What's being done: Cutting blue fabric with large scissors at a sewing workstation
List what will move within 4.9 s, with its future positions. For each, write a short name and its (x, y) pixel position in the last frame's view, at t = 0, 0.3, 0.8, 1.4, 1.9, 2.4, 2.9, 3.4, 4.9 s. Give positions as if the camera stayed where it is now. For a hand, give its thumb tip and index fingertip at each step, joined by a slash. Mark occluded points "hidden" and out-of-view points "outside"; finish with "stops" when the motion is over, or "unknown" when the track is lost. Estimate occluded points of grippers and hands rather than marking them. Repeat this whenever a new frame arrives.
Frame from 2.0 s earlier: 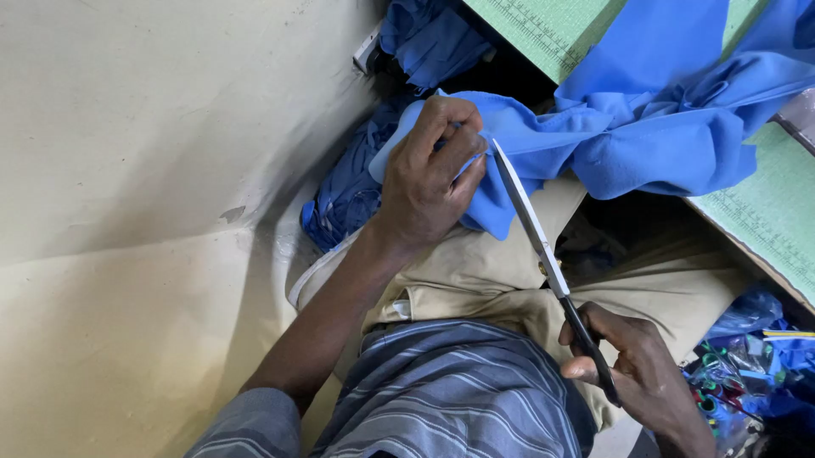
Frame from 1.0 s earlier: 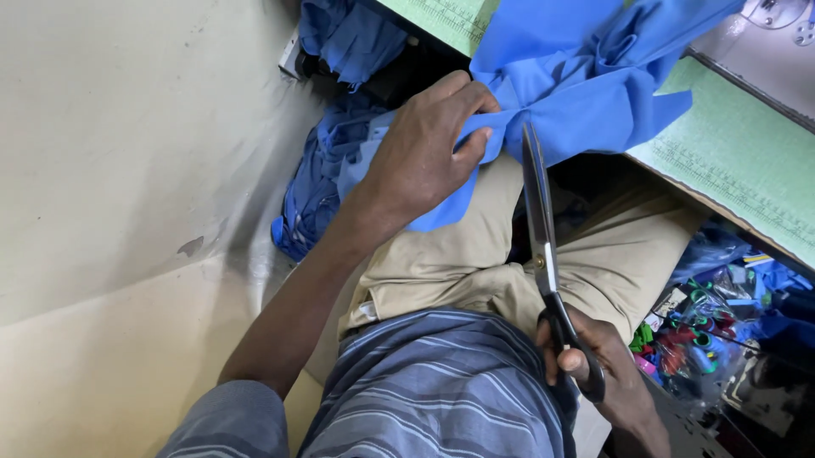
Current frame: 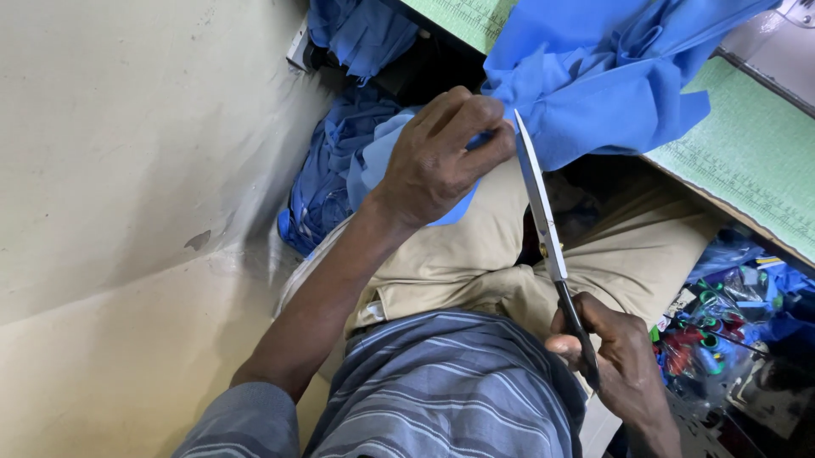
large black-handled scissors: (551, 249) (563, 269) (633, 283) (480, 282) (475, 263) (511, 258) (552, 265) (515, 274) (533, 284)
chain of sewn blue fabric pieces: (560, 102) (563, 108) (607, 103) (545, 118) (494, 115) (490, 121) (532, 110) (540, 114) (524, 116)
left hand: (502, 116)/(497, 138) (514, 103)/(506, 99) (523, 172)/(522, 170) (391, 162)/(395, 143) (355, 149)/(372, 164) (377, 136)/(370, 166) (465, 161)/(448, 157) (472, 145)/(468, 138) (456, 149)/(460, 141)
right hand: (556, 339)/(559, 340) (572, 356)/(560, 362) (641, 396)/(593, 367) (499, 375)/(503, 367) (500, 368)/(498, 341) (526, 346)/(549, 337) (569, 349)/(555, 350) (544, 364)/(514, 356) (543, 374)/(545, 383)

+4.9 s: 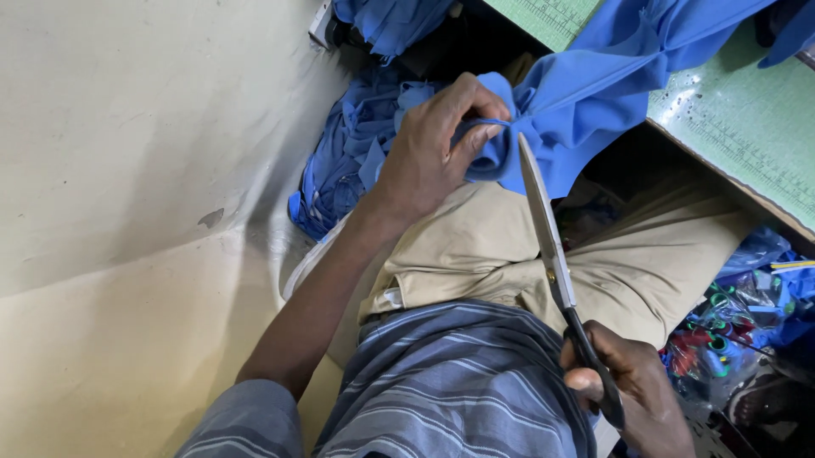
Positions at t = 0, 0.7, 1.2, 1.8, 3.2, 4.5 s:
large black-handled scissors: (558, 276) (578, 283) (499, 268) (508, 235) (548, 267) (575, 274)
chain of sewn blue fabric pieces: (573, 95) (595, 108) (556, 95) (522, 91) (586, 73) (596, 64)
left hand: (498, 127)/(498, 122) (481, 205)/(477, 201) (392, 127)/(397, 126) (371, 124)/(387, 139) (505, 124)/(500, 119) (565, 120)/(558, 91)
right hand: (567, 368)/(565, 377) (595, 380)/(572, 379) (531, 363)/(512, 352) (529, 344)/(541, 320) (579, 365)/(540, 356) (588, 366)/(565, 362)

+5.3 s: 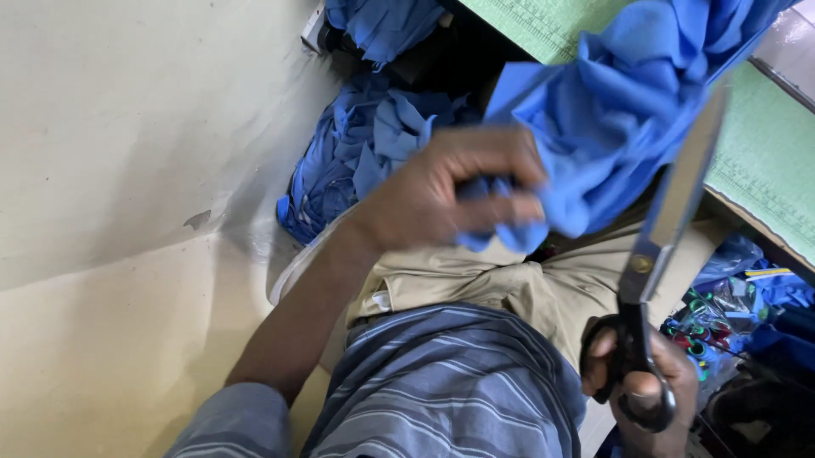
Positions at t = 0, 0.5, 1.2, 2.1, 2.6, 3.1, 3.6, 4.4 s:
large black-handled scissors: (643, 265) (562, 251) (482, 243) (549, 241) (541, 252) (520, 254) (527, 252) (554, 245)
chain of sewn blue fabric pieces: (605, 114) (534, 105) (482, 68) (475, 71) (535, 66) (533, 69) (518, 66) (535, 67)
left hand: (542, 212)/(550, 208) (399, 158)/(395, 147) (340, 118)/(350, 133) (372, 137)/(372, 129) (447, 141)/(460, 125) (462, 112)/(469, 123) (460, 120)/(456, 140) (466, 107)/(466, 96)
right hand: (643, 380)/(595, 352) (568, 347)/(548, 345) (518, 349)/(511, 323) (592, 339)/(585, 331) (563, 339)/(547, 346) (559, 353)/(520, 343) (533, 346)/(540, 339) (574, 333)/(557, 345)

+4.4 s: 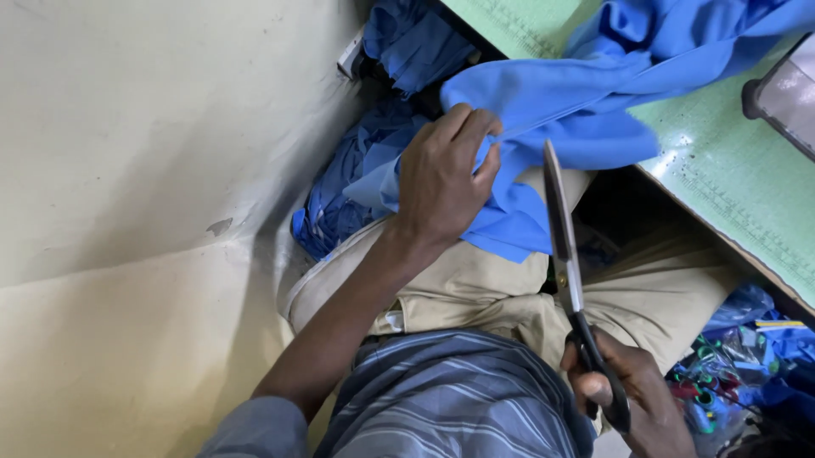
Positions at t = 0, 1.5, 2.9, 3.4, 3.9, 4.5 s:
large black-handled scissors: (568, 280) (554, 272) (547, 259) (577, 283) (519, 281) (521, 261)
chain of sewn blue fabric pieces: (560, 114) (547, 107) (554, 90) (579, 107) (541, 111) (511, 98)
left hand: (492, 144)/(495, 136) (481, 174)/(463, 167) (498, 118)/(498, 132) (536, 164)/(524, 136) (451, 150)/(454, 150) (415, 136)/(423, 151)
right hand: (585, 368)/(566, 379) (579, 356)/(549, 354) (551, 347)/(556, 348) (590, 373)/(561, 372) (549, 380)/(527, 362) (528, 361)/(543, 341)

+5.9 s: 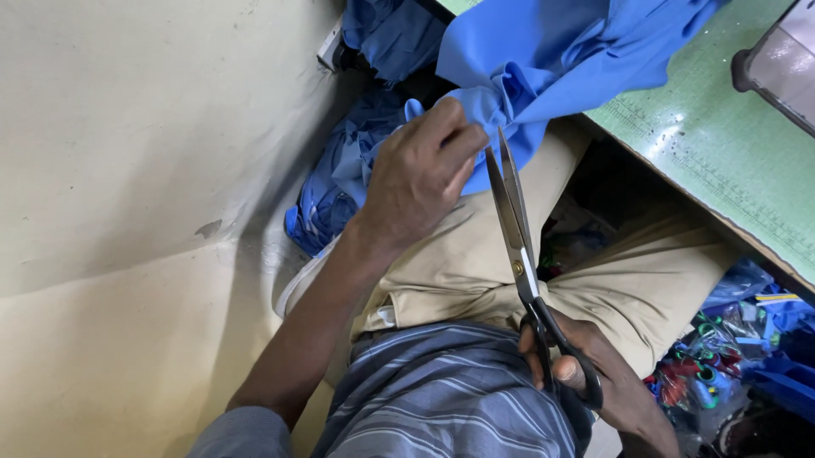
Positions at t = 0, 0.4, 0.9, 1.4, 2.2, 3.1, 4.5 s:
large black-handled scissors: (522, 268) (522, 269) (538, 283) (609, 295) (507, 263) (532, 254) (512, 285)
chain of sewn blue fabric pieces: (548, 83) (542, 76) (539, 81) (611, 139) (527, 84) (521, 89) (530, 94)
left hand: (476, 142)/(477, 140) (477, 131)/(472, 150) (468, 129)/(464, 128) (542, 190)/(537, 199) (404, 146)/(415, 164) (406, 143)/(404, 151) (431, 139)/(434, 176)
right hand: (564, 359)/(519, 354) (545, 364)/(527, 361) (554, 366)/(545, 376) (612, 391)/(576, 376) (533, 359)/(526, 346) (550, 339)/(562, 331) (558, 379)/(516, 376)

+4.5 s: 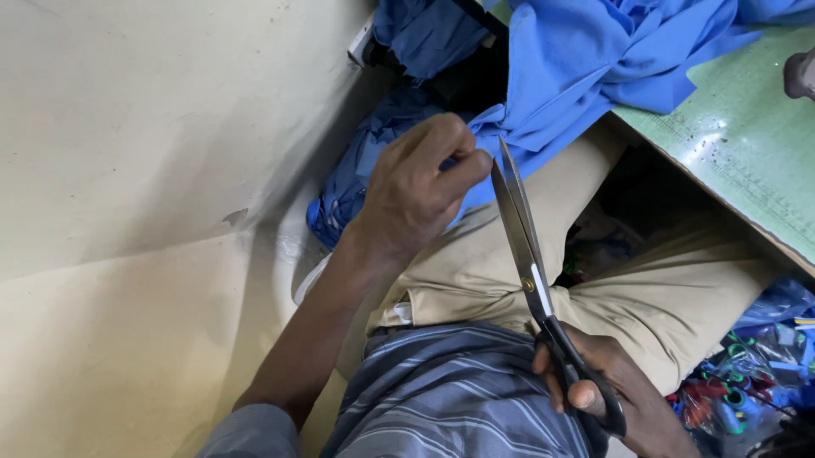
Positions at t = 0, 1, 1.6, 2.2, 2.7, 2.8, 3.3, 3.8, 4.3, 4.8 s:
large black-handled scissors: (535, 286) (578, 275) (546, 282) (496, 238) (513, 237) (513, 241) (541, 268) (562, 264) (520, 273) (521, 272)
chain of sewn blue fabric pieces: (567, 89) (553, 92) (529, 86) (513, 75) (495, 84) (495, 85) (512, 89) (542, 98) (525, 114) (518, 119)
left hand: (461, 133)/(462, 171) (469, 147)/(481, 144) (444, 152)/(442, 140) (418, 139)/(417, 130) (395, 128)/(405, 136) (392, 126)/(405, 139) (422, 143)/(413, 134) (471, 149)/(482, 137) (466, 145)/(462, 158) (458, 139)/(458, 162)
right hand: (580, 384)/(534, 379) (603, 372)/(579, 371) (571, 368)/(561, 372) (528, 322)/(518, 323) (537, 330)/(540, 318) (547, 333)/(545, 325) (564, 351)/(573, 358) (575, 348)/(560, 350) (556, 360)/(524, 357) (545, 362)/(532, 363)

